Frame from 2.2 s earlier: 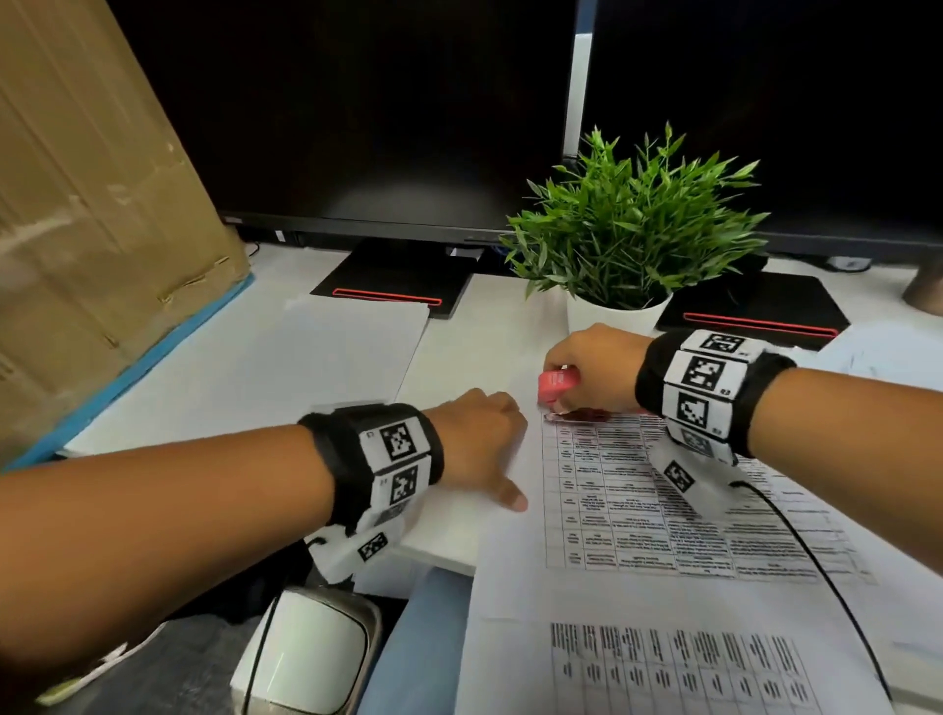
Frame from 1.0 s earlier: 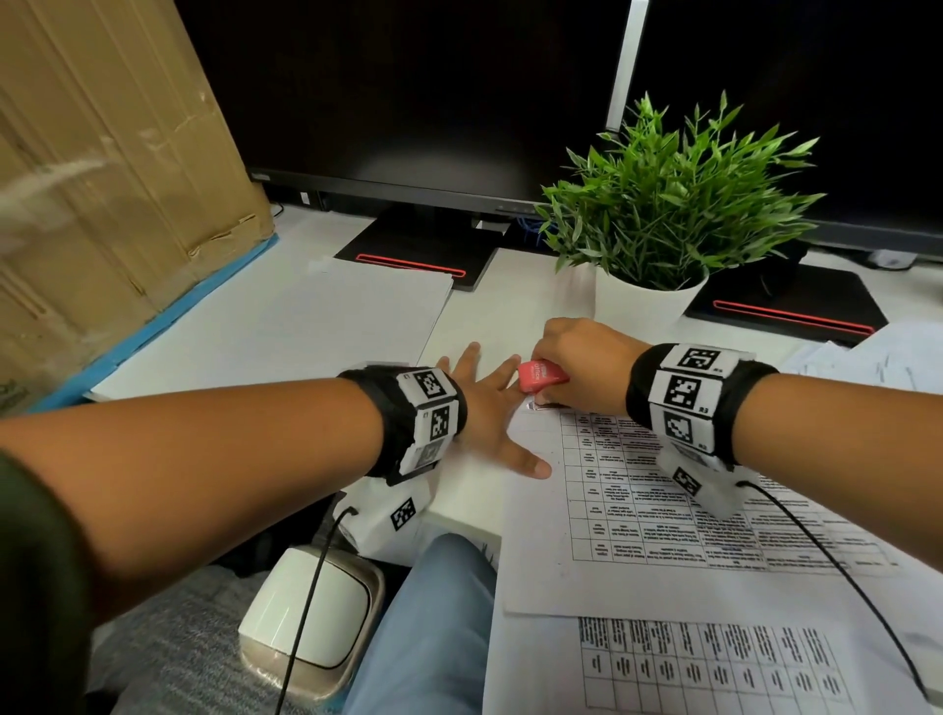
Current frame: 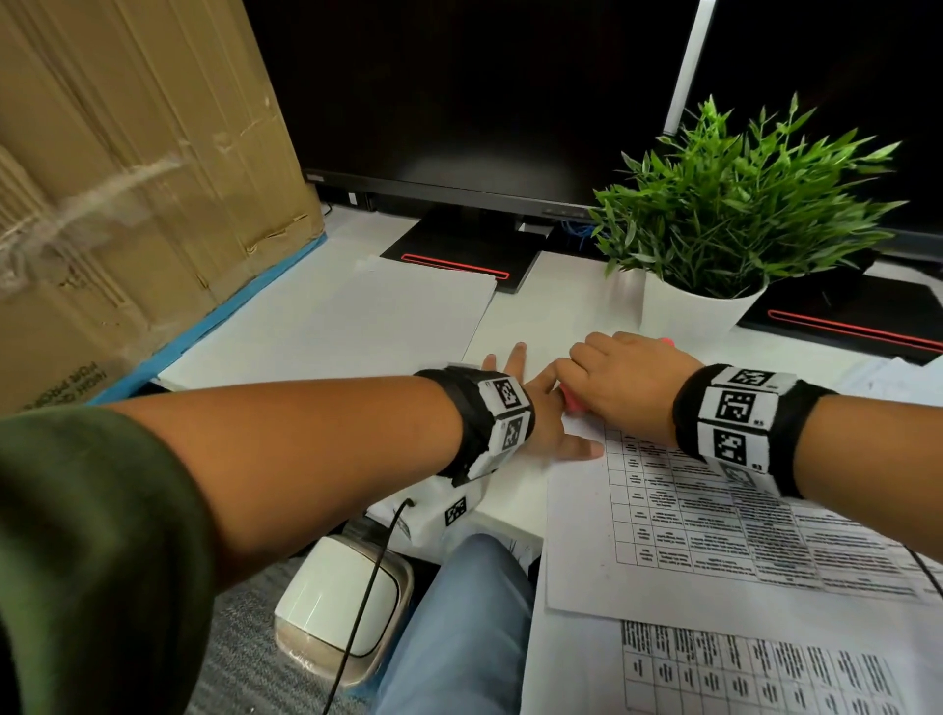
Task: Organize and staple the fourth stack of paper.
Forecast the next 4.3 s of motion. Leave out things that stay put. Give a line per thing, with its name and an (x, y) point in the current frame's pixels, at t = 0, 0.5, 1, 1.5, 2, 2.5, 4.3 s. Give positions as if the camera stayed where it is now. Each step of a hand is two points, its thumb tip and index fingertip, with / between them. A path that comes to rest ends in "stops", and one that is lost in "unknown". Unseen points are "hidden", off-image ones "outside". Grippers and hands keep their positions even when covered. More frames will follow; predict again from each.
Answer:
pink stapler: (578, 400) (598, 382) (589, 381) (575, 396) (577, 389) (604, 396) (659, 390)
left hand: (604, 449)/(572, 396) (585, 452)/(573, 367) (591, 451)/(567, 435) (591, 468)/(595, 425) (589, 467)/(596, 422) (587, 468)/(597, 420) (627, 406)/(612, 412)
right hand: (582, 400)/(580, 384) (574, 411)/(580, 366) (572, 400)/(584, 373) (565, 384)/(565, 372) (571, 394)/(574, 367) (568, 392)/(584, 366) (603, 374)/(626, 344)

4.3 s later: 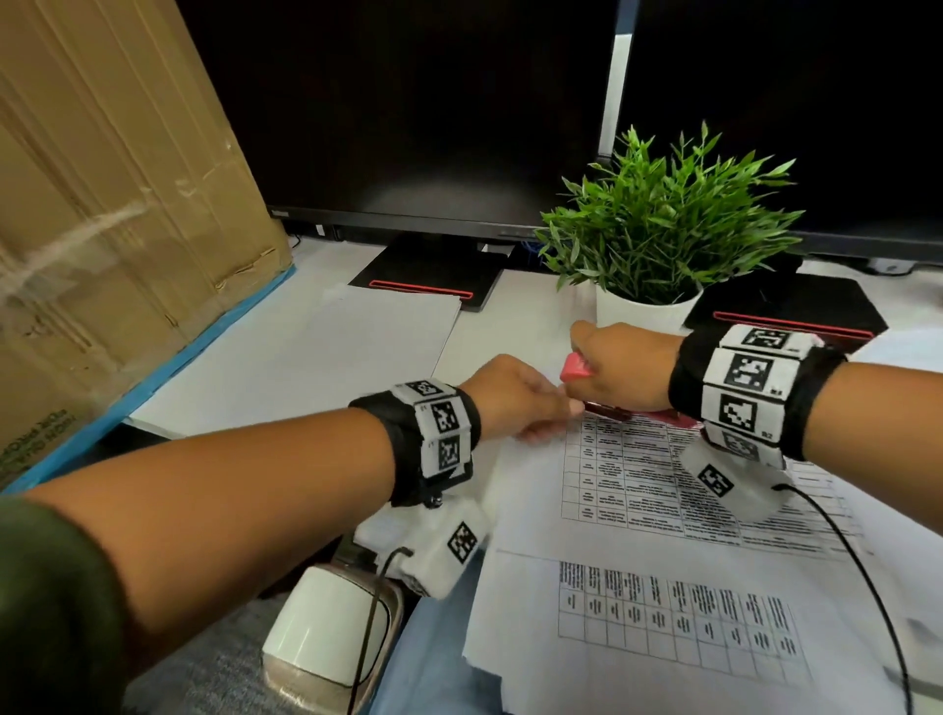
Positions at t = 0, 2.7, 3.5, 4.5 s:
pink stapler: (611, 394) hidden outside hidden

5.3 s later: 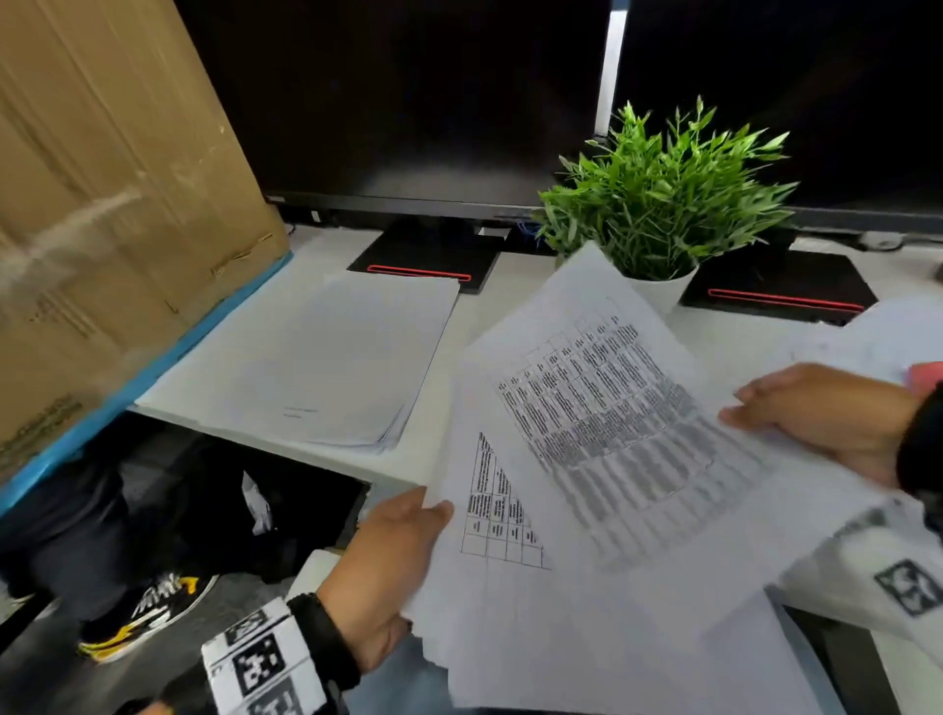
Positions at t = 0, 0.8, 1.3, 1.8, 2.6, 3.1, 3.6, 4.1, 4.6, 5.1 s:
stack of sheets printed with tables: (626, 486) (503, 463) (563, 207) (602, 297) (678, 286) (627, 354) (622, 363) (604, 325) (620, 151) (623, 283)
left hand: (451, 510)/(472, 505) (418, 524)/(424, 453) (544, 248)/(517, 165) (585, 254)/(579, 207) (480, 260)/(470, 264) (539, 344)/(524, 295) (499, 314)/(497, 289) (587, 186)/(550, 190) (526, 164)/(526, 100) (551, 295)/(554, 252)
right hand: (719, 428)/(724, 423) (621, 388)/(614, 392) (770, 79)/outside (742, 172)/(764, 109) outside (851, 335)/(846, 307) (875, 295)/(866, 267) (705, 200)/(726, 223) (836, 119)/(827, 98) (770, 249)/(771, 229)

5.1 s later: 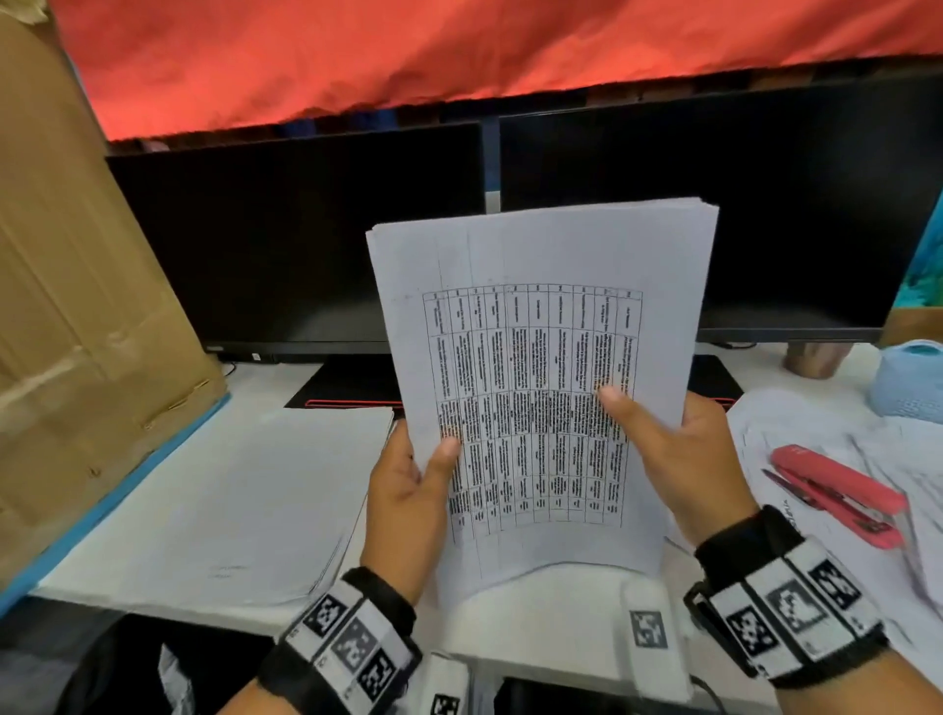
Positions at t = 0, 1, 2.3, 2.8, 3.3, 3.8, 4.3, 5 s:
pink stapler: (837, 494) (837, 494) (749, 303) (611, 323) (579, 325) (554, 331) (629, 463) (507, 529)
stack of sheets printed with tables: (538, 398) (555, 395) (557, 558) (575, 580) (580, 589) (594, 596) (454, 523) (360, 502)
left hand: (452, 438)/(451, 402) (481, 414)/(483, 383) (493, 508)/(498, 518) (530, 535)/(535, 569) (531, 532)/(544, 568) (534, 543)/(544, 568) (401, 491)/(411, 476) (276, 540)/(289, 544)
right hand: (609, 390)/(607, 375) (628, 353)/(618, 331) (788, 270)/(746, 263) (663, 295)/(630, 299) (632, 277)/(584, 292) (606, 251)/(545, 295) (561, 412)/(574, 417) (469, 533)/(456, 492)

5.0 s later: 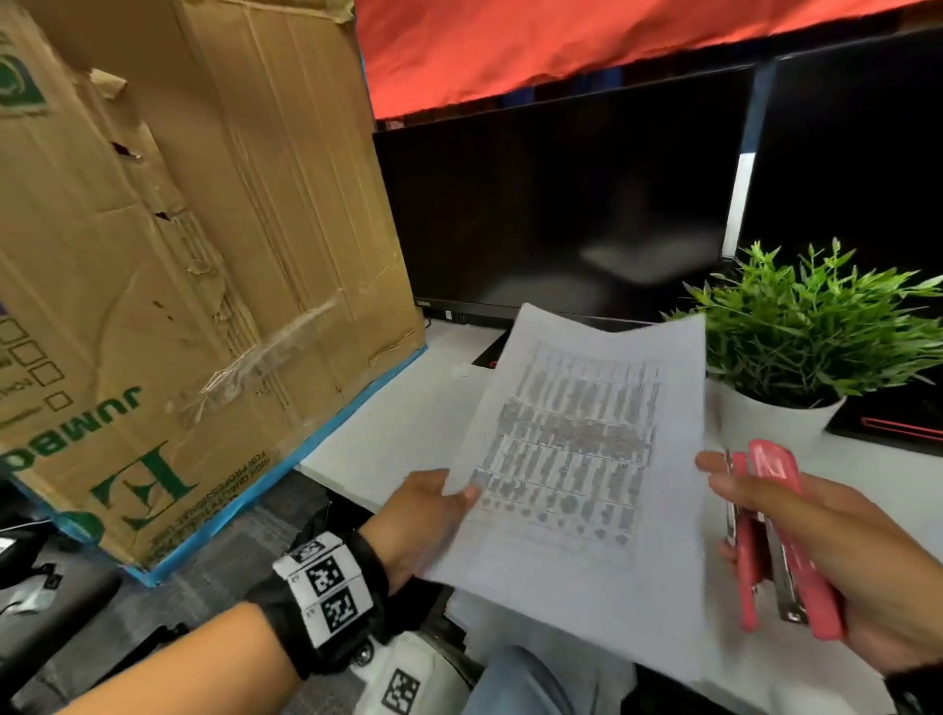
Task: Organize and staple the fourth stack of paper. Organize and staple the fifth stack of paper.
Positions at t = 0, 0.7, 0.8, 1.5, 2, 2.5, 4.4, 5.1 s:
pink stapler: (776, 538) (920, 638) (933, 647) outside outside outside outside (912, 566)
stack of sheets printed with tables: (575, 464) (485, 432) (486, 432) (532, 458) stops
left hand: (479, 478)/(487, 485) (422, 436)/(392, 434) (420, 444)/(391, 425) (855, 491)/(858, 498) outside outside (685, 544)/(664, 535) (728, 604)/(671, 588)

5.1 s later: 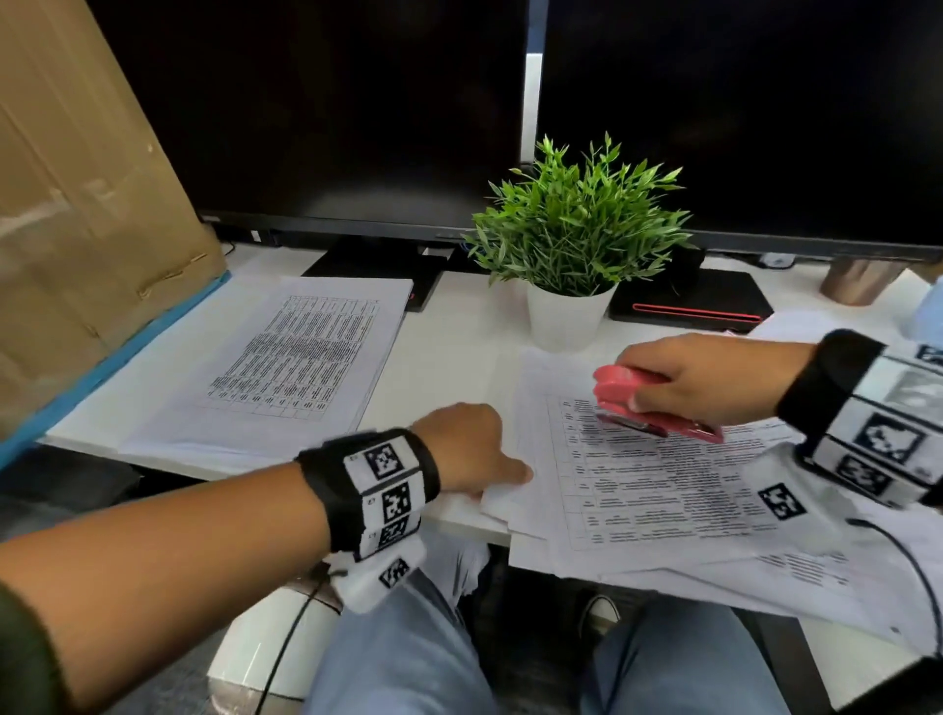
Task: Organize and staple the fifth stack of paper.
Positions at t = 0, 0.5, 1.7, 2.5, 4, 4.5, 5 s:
pink stapler: (648, 404) (547, 431) (558, 453) (527, 451) (535, 465) (561, 459) (566, 391)
left hand: (529, 469)/(481, 468) (528, 499)/(543, 396) (518, 512)/(529, 386) (515, 516)/(535, 384) (536, 519)/(524, 445) (529, 517)/(529, 427) (494, 406)/(512, 402)
right hand: (625, 396)/(633, 398) (534, 428)/(540, 422) (520, 467)/(537, 442) (504, 469)/(495, 438) (503, 466)/(498, 455) (497, 457)/(526, 453) (496, 377)/(535, 380)

